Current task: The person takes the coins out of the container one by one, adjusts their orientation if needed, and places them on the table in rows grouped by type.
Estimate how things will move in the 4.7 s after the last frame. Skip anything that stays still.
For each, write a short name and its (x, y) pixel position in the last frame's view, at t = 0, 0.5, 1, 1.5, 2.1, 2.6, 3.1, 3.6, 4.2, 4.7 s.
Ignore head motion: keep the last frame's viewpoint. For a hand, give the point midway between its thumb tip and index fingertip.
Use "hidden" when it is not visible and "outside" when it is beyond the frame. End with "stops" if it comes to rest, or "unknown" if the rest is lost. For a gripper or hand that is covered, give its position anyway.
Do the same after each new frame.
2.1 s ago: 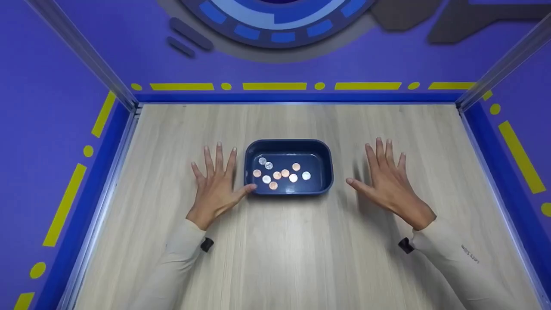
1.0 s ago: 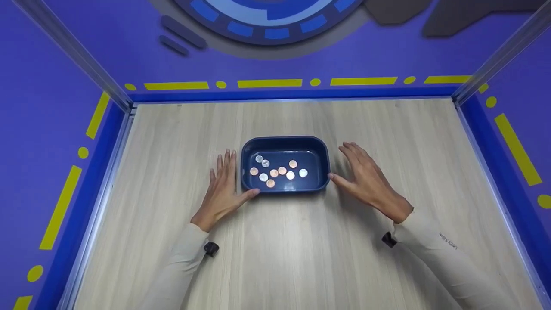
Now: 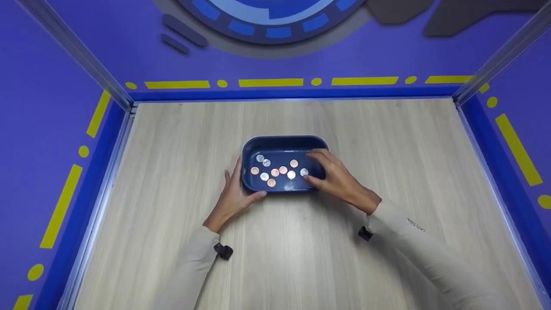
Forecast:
silver coin: (291, 175) (291, 175) (291, 175) (291, 175) (291, 174) (293, 173) (298, 171) (312, 171) (328, 169) (337, 172)
right hand: (308, 169) (298, 172) (294, 178) (294, 178) (295, 178) (294, 177) (300, 174) (316, 172) (331, 173) (341, 176)

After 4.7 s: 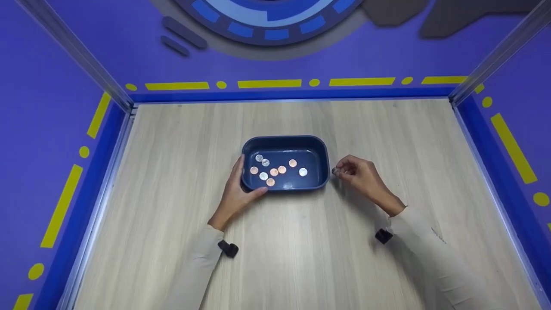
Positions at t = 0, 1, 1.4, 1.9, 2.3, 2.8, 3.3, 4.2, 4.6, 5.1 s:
right hand: (339, 175) (338, 179) (336, 175) (333, 167) (324, 167) (309, 171) (307, 176) (301, 177) stops

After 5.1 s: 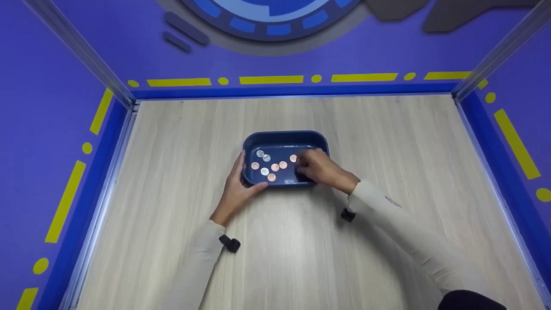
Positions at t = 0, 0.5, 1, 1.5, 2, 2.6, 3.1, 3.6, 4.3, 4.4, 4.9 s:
silver coin: (298, 170) (309, 168) (327, 162) (341, 172) (336, 181) stops
right hand: (301, 172) (312, 169) (331, 165) (344, 175) (340, 184) (339, 183) (340, 174) (332, 160) (307, 159) (305, 160) (299, 160)

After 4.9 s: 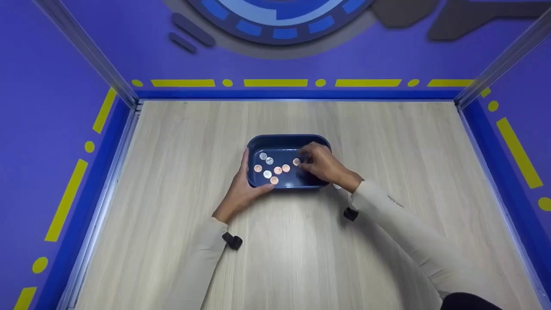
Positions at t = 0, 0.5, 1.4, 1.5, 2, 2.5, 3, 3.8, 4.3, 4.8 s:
copper coin: (296, 162) (296, 162) (297, 163) (297, 163) (295, 164) (298, 176) (316, 172) (343, 167) (345, 174) (347, 175)
right hand: (302, 164) (300, 167) (300, 166) (299, 167) (298, 170) (302, 180) (319, 176) (347, 170) (351, 176) (349, 178)

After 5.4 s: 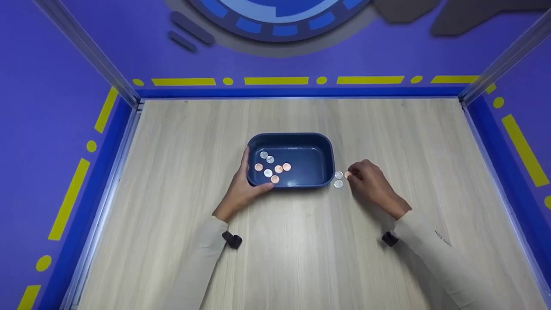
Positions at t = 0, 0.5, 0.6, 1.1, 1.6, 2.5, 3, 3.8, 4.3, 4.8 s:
copper coin: (287, 166) (287, 166) (287, 166) (287, 166) (287, 166) (287, 166) (286, 166) (289, 166) (300, 166) (309, 168)
right hand: (351, 177) (348, 162) (344, 161) (325, 161) (311, 161) (290, 170) (289, 169) (292, 169) (302, 168) (313, 170)

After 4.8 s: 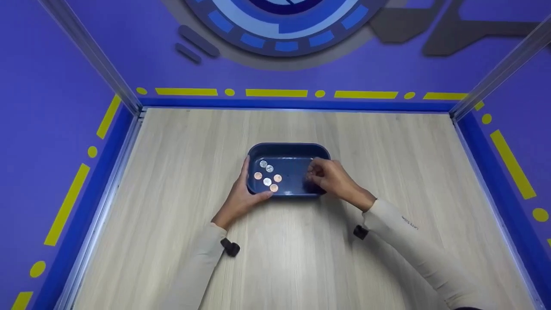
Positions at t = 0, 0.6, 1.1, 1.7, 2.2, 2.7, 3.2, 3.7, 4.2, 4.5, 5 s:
copper coin: (308, 177) (321, 179) (333, 181) (343, 189) (346, 194) (346, 193) (346, 193) (345, 193) (345, 193) (345, 193) hidden
right hand: (311, 179) (323, 181) (336, 183) (346, 192) (348, 197) (348, 196) (349, 196) (348, 189) (342, 177) (332, 177) (317, 177)

